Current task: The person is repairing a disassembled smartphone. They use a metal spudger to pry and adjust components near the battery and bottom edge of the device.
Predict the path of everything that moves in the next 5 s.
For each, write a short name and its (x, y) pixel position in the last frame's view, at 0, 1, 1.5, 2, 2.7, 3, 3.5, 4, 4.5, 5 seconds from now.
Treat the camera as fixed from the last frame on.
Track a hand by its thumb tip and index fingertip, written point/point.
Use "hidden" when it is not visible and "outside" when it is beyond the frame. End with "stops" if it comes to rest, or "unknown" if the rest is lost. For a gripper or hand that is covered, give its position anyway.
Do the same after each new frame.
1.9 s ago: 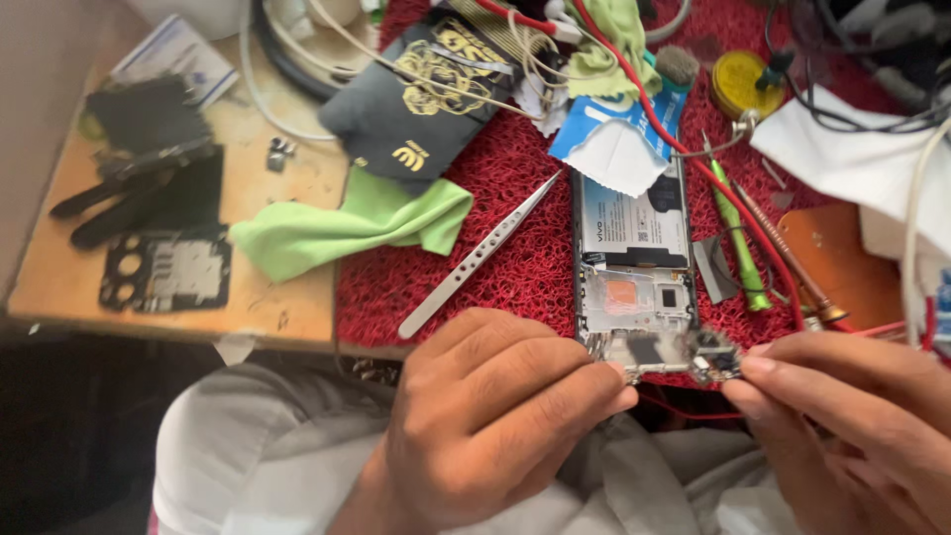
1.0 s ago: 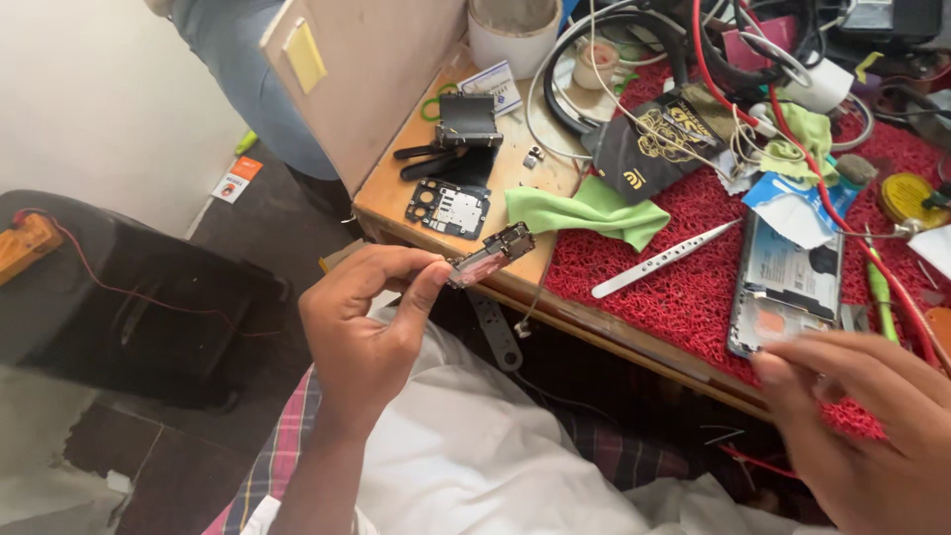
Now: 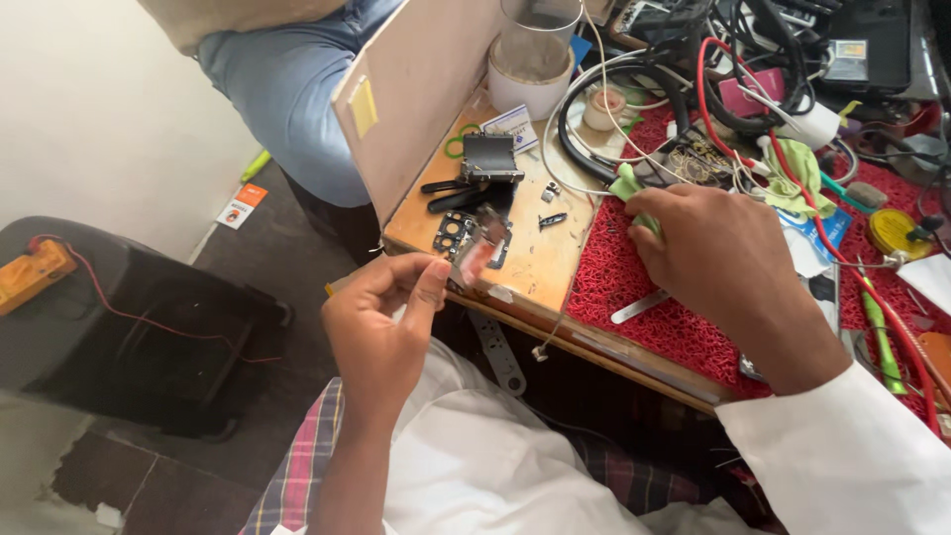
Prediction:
phone motherboard with cameras: (478, 248) (554, 212) (534, 203) (517, 211) (530, 218) stops
green microfiber cloth: (633, 196) (664, 225) stops
opened smartphone with battery: (814, 290) (814, 290) (814, 290) (814, 290) (814, 290) (814, 290) (782, 298) (788, 309) (782, 312) (777, 318)
left hand: (445, 262)/(443, 265) (549, 242)/(554, 230) (564, 227)/(555, 223) (552, 242)/(548, 228) (848, 368)/(793, 266) (841, 364)/(782, 267) (833, 391)/(749, 292) (812, 396)/(757, 295) (811, 392)/(748, 303) (804, 394)/(742, 311)
right hand: (636, 230)/(635, 211) (817, 291)/(817, 276) (928, 345)/(937, 329) (897, 344)/(903, 322) (897, 333)/(908, 309) (882, 315)/(890, 298) (849, 314)/(872, 311) (848, 313)/(867, 309) (875, 339)/(871, 317) (910, 325)/(931, 307)

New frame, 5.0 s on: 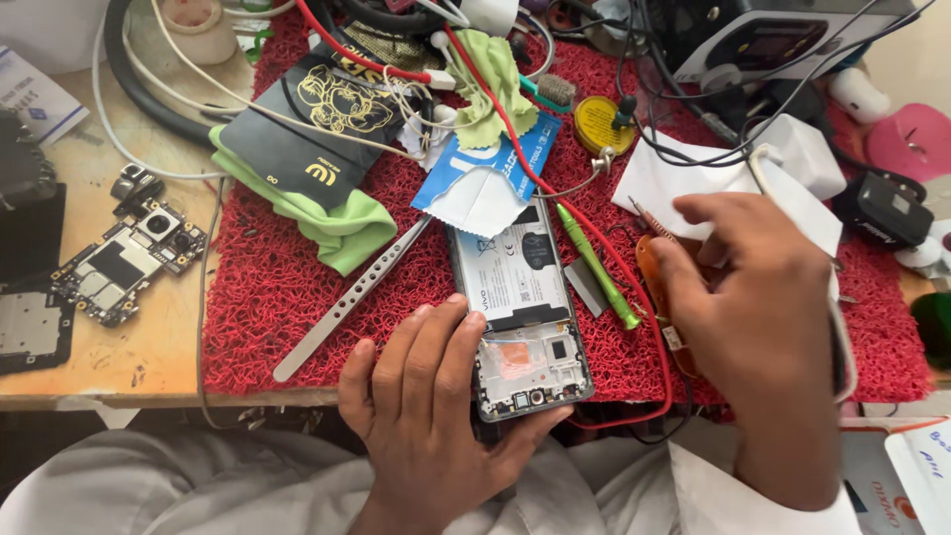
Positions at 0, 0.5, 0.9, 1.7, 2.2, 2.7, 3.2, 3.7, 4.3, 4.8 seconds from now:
copper-colored precision screwdriver: (657, 227) (676, 257) (648, 370) (635, 362) (610, 332) (597, 344) (662, 358) (600, 343) (663, 355) (648, 361)
left hand: (563, 403)/(468, 320) (565, 405)/(473, 323) (561, 402)/(485, 323) (551, 381)/(485, 331) (554, 390)/(488, 329) (543, 390)/(483, 325) (548, 393)/(479, 329) (541, 387)/(483, 325) (546, 392)/(478, 327) (563, 391)/(472, 303)
right hand: (661, 241)/(678, 209) (666, 267)/(669, 250) (612, 362)/(611, 324) (605, 339)/(599, 313) (623, 332)/(616, 324) (597, 351)/(586, 317) (619, 337)/(600, 315) (602, 345)/(591, 315) (621, 343)/(600, 316) (609, 342)/(593, 311)

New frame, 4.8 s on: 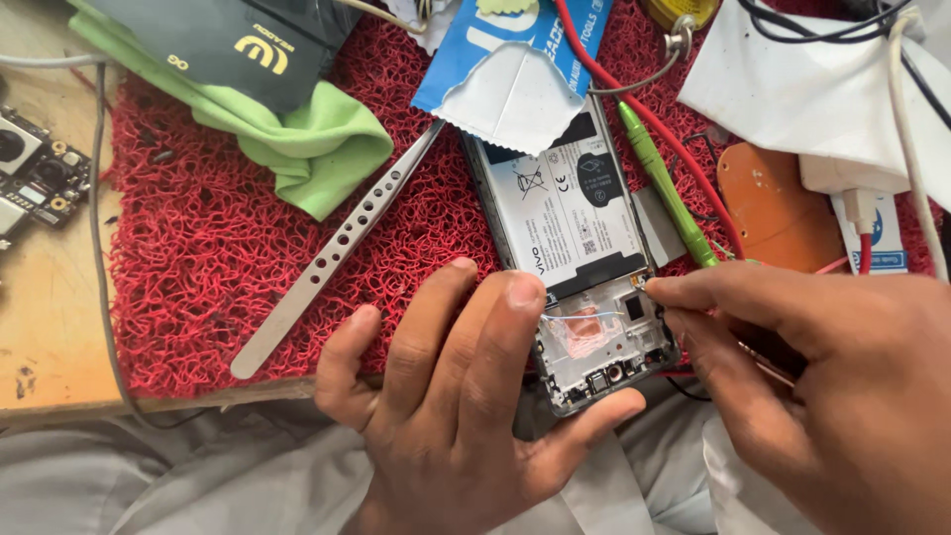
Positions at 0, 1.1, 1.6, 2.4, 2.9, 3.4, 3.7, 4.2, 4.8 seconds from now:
opened smartphone with battery: (571, 253) (564, 250) (568, 251) (585, 249) (627, 273) (644, 291) stops
copper-colored precision screwdriver: (743, 349) (723, 373) (721, 314) (739, 359) (805, 113) (765, 114) stops
perforated metal tweezers: (337, 250) (337, 250) (337, 250) (337, 250) (337, 250) (337, 250) (262, 314) (770, 453) (664, 499)
left hand: (642, 401)/(521, 286) (628, 392)/(536, 285) (631, 391)/(545, 288) (628, 393)/(549, 285) (655, 431)/(552, 322) (619, 436)/(562, 356) (601, 468)/(556, 396) outside outside
right hand: (685, 319)/(665, 277) (665, 329)/(665, 286) (684, 320)/(671, 280) (684, 322)/(688, 280) (813, 135)/(848, 65) (387, 408)/(294, 342) (335, 528)/(210, 495) outside outside/(651, 532)

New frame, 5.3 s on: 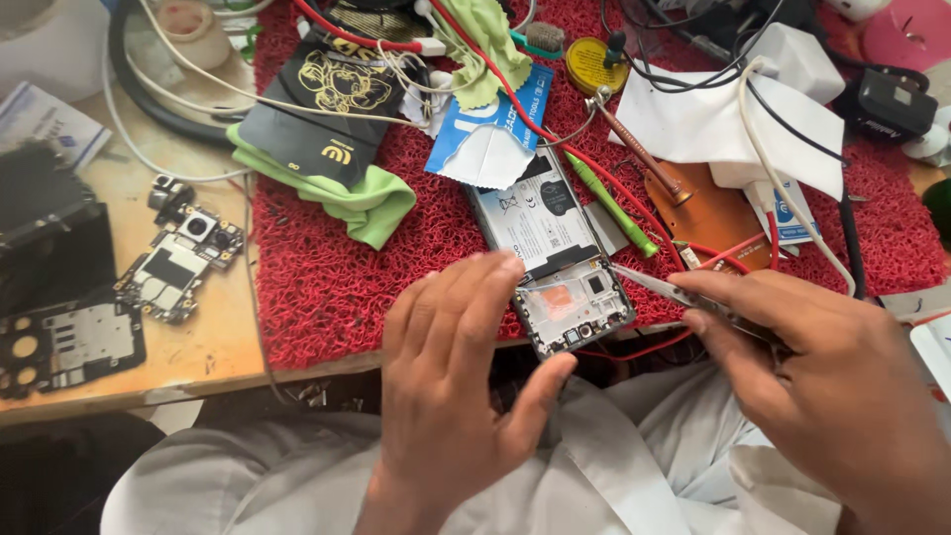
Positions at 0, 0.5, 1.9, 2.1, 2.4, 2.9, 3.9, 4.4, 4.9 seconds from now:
perforated metal tweezers: (691, 300) (680, 297) (670, 291) (669, 308) (676, 301) (670, 316) (658, 311) (659, 313) (667, 312)
left hand: (557, 354)/(503, 266) (586, 354)/(512, 211) (582, 353)/(515, 212) (580, 346)/(514, 211) (578, 345)/(514, 213) (581, 345)/(517, 216) stops
right hand: (698, 327)/(689, 283) (670, 315)/(676, 284) (659, 307)/(668, 280) (656, 327)/(665, 298) (658, 319)/(668, 289) (646, 329)/(659, 301) (628, 328)/(640, 296) (628, 328)/(644, 298) (639, 326)/(653, 294)

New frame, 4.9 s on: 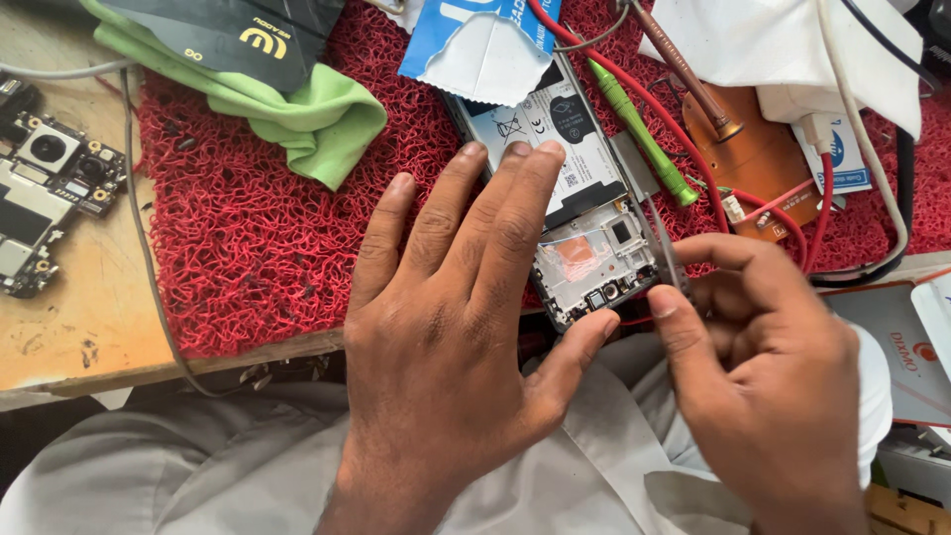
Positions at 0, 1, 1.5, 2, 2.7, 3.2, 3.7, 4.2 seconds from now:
perforated metal tweezers: (673, 270) (678, 268) (665, 271) (686, 276) (686, 300) (683, 299) (690, 289) (724, 267)
left hand: (607, 315)/(542, 148) (601, 315)/(531, 151) (605, 318)/(538, 157) (609, 319)/(538, 157) (610, 320)/(541, 161) (612, 321)/(541, 164) (614, 320)/(541, 164) (604, 332)/(538, 172)
right hand: (665, 292)/(683, 253) (672, 284)/(672, 241) (656, 296)/(672, 238) (664, 283)/(682, 237) (667, 293)/(671, 244) (668, 291)/(678, 240) (671, 283)/(688, 236) (659, 263)/(669, 237)

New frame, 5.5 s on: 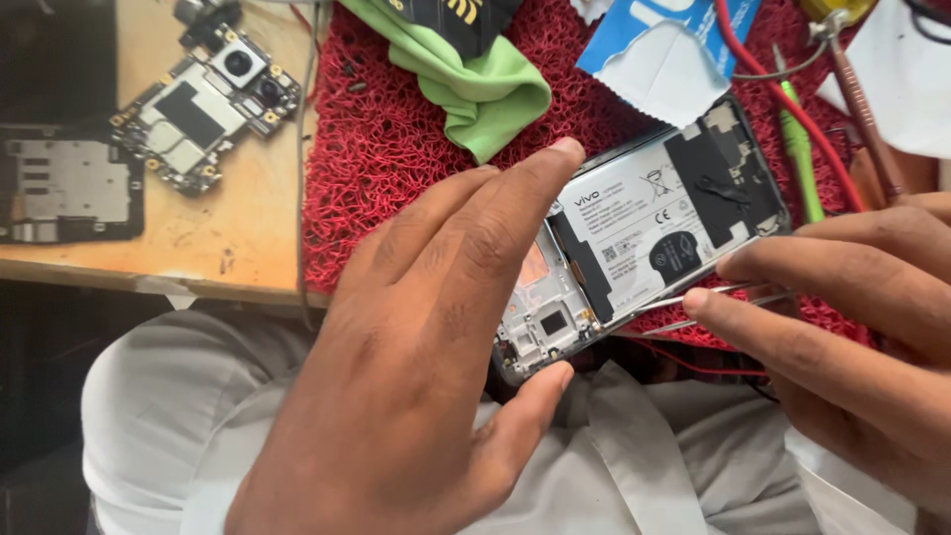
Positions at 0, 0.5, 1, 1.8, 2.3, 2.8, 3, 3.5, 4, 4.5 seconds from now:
opened smartphone with battery: (632, 235) (628, 226) (633, 229) (627, 240) (621, 247) (617, 247) (611, 258) (617, 269) (622, 258) (613, 259)
perforated metal tweezers: (721, 305) (705, 314) (696, 315) (688, 317) (677, 321) (692, 317) (708, 317) (712, 330) (684, 321) (676, 325)
left hand: (558, 381)/(559, 143) (552, 367)/(559, 132) (554, 363)/(545, 128) (553, 364)/(532, 132) (545, 360)/(535, 130) (523, 344)/(532, 136) (525, 356)/(524, 150) (534, 367)/(548, 148) (537, 341)/(537, 133) (533, 350)/(519, 138)
right hand: (784, 361)/(696, 298) (754, 358)/(689, 313) (749, 360)/(692, 315) (720, 332)/(677, 306) (712, 346)/(664, 324) (730, 368)/(665, 313) (747, 371)/(671, 325) (728, 373)/(667, 335) (674, 338)/(647, 319) (678, 393)/(640, 340)

